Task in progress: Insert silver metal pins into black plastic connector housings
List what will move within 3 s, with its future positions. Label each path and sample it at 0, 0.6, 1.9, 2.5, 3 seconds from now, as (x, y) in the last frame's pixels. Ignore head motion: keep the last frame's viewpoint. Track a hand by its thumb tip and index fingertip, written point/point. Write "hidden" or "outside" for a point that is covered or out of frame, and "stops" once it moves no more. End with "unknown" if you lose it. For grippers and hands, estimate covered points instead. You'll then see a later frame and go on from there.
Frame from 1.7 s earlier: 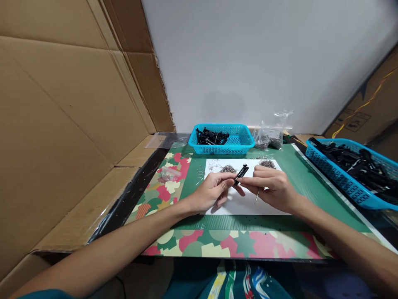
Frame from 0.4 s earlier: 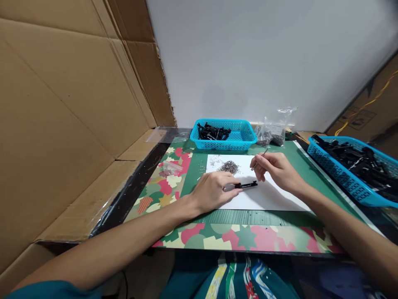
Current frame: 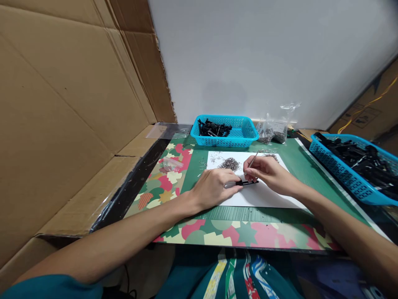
black plastic connector housing: (247, 183) (244, 182) (247, 176) (257, 150) (333, 134)
thin metal insertion tool: (254, 159) (248, 163) (258, 150) hidden hidden
left hand: (241, 187)/(242, 185) (241, 187)/(242, 186) (241, 179)/(241, 174) (233, 161)/(232, 146) (234, 185)/(243, 186)
right hand: (244, 169)/(246, 173) (240, 175)/(244, 181) (250, 158)/(250, 166) (265, 148)/(264, 151) (328, 130)/(329, 129)

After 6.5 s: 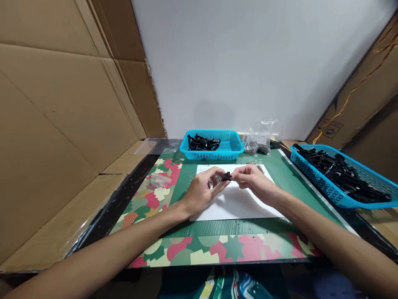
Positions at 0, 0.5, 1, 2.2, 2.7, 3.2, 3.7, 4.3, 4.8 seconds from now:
black plastic connector housing: (226, 177) (217, 165) (218, 164) (218, 167) (220, 168) (220, 170) (223, 172) (229, 172) (228, 173)
left hand: (231, 182)/(228, 177) (214, 164)/(212, 176) (221, 170)/(216, 175) (227, 176)/(223, 177) (227, 177)/(224, 180) (228, 179)/(225, 181) (222, 173)/(226, 181) (227, 179)/(229, 167) (226, 180)/(229, 168)
right hand: (230, 178)/(235, 184) (236, 182)/(233, 183) (235, 182)/(232, 186) (231, 174)/(235, 177) (227, 178)/(227, 180) (228, 178)/(229, 183) (233, 177)/(234, 179) (235, 181)/(234, 189) (233, 182)/(232, 188)

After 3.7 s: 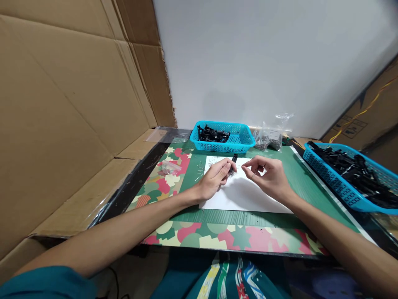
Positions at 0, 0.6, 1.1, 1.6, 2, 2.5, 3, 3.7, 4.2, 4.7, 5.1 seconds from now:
black plastic connector housing: (233, 163) (239, 163) (238, 163) (241, 167) (237, 171) (241, 178) (241, 182) stops
thin metal insertion tool: hidden (252, 187) (250, 188) (250, 185) (250, 178) (251, 169) (251, 160) (243, 165) (244, 165) (245, 167) (244, 168)
left hand: (233, 163)/(236, 172) (237, 170)/(239, 159) (236, 170)/(239, 159) (236, 168)/(244, 165) (240, 173)/(241, 164) (235, 183)/(237, 176) (236, 188)/(238, 184) (235, 187)/(235, 186) (235, 187)/(235, 187) (235, 187)/(237, 186) (236, 186)/(239, 186)
right hand: (243, 168)/(243, 171) (245, 173)/(243, 180) (243, 173)/(241, 179) (240, 175)/(238, 175) (242, 172)/(240, 176) (246, 170)/(241, 173) (245, 159)/(247, 174) (237, 172)/(241, 181) (236, 171)/(241, 180) (237, 173)/(240, 181) (236, 175)/(238, 183)

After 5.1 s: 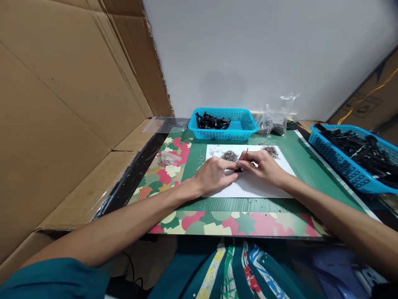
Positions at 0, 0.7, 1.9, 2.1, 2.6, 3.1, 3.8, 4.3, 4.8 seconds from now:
black plastic connector housing: (239, 169) (234, 153) (238, 156) (238, 156) (237, 154) (235, 152) (235, 152) (235, 159) (238, 166)
thin metal insertion tool: (246, 155) hidden (250, 164) (248, 166) (243, 170) (235, 173) (237, 174) (245, 163) (254, 152)
left hand: (238, 174)/(241, 173) (236, 160)/(233, 154) (238, 167)/(243, 163) (239, 167)/(243, 163) (237, 164)/(242, 160) (237, 161)/(240, 157) (237, 160)/(240, 158) (239, 163)/(242, 156) (242, 171)/(244, 161)
right hand: (237, 162)/(240, 170) (261, 162)/(262, 163) (260, 162)/(260, 165) (258, 163)/(257, 167) (250, 166)/(249, 166) (241, 176)/(240, 174) (244, 173)/(243, 173) (247, 164)/(248, 165) (245, 163)/(250, 164)

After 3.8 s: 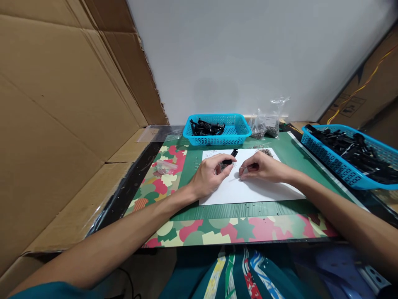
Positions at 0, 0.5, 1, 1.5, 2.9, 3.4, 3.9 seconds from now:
black plastic connector housing: (230, 158) (231, 165) (235, 171) (235, 172) (236, 173) (237, 171) (237, 169)
thin metal insertion tool: (234, 179) (242, 168) (249, 156) (248, 158) (250, 160) hidden hidden
left hand: (233, 166)/(236, 163) (235, 169)/(238, 161) (239, 176)/(240, 165) (239, 176)/(240, 170) (241, 180)/(243, 172) (239, 177)/(240, 167) (237, 174)/(241, 168)
right hand: (241, 178)/(240, 178) (243, 169)/(244, 170) (241, 168)/(247, 169) (241, 167)/(245, 170) (243, 169)/(245, 172) (247, 146)/(248, 161) (243, 152)/(247, 164)

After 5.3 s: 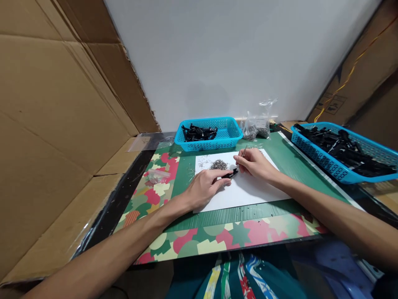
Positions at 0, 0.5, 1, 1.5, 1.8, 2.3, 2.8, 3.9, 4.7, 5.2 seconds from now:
black plastic connector housing: (230, 174) (229, 167) (312, 113) hidden hidden hidden hidden hidden hidden hidden
black plastic connector housing: hidden hidden hidden hidden hidden (207, 135) (212, 122) (222, 153) (222, 155) (224, 158)
thin metal insertion tool: (243, 154) (247, 150) hidden hidden hidden hidden hidden hidden (235, 172) (240, 169)
left hand: (229, 179)/(233, 171) (227, 174)/(233, 163) (221, 171)/(229, 163) (222, 181)/(230, 185) (229, 190)/(232, 192) (228, 196)/(231, 198) (224, 184)/(231, 183) (226, 169)/(229, 163) (226, 168)/(229, 165) (227, 169)/(230, 168)
right hand: (231, 154)/(240, 167) (236, 158)/(233, 161) (309, 115)/(311, 114) (313, 122)/(316, 120) (258, 125)/(254, 132) (206, 140)/(207, 135) (217, 121)/(220, 126) (250, 167)/(249, 167) (241, 167)/(241, 168) (246, 168)/(245, 169)

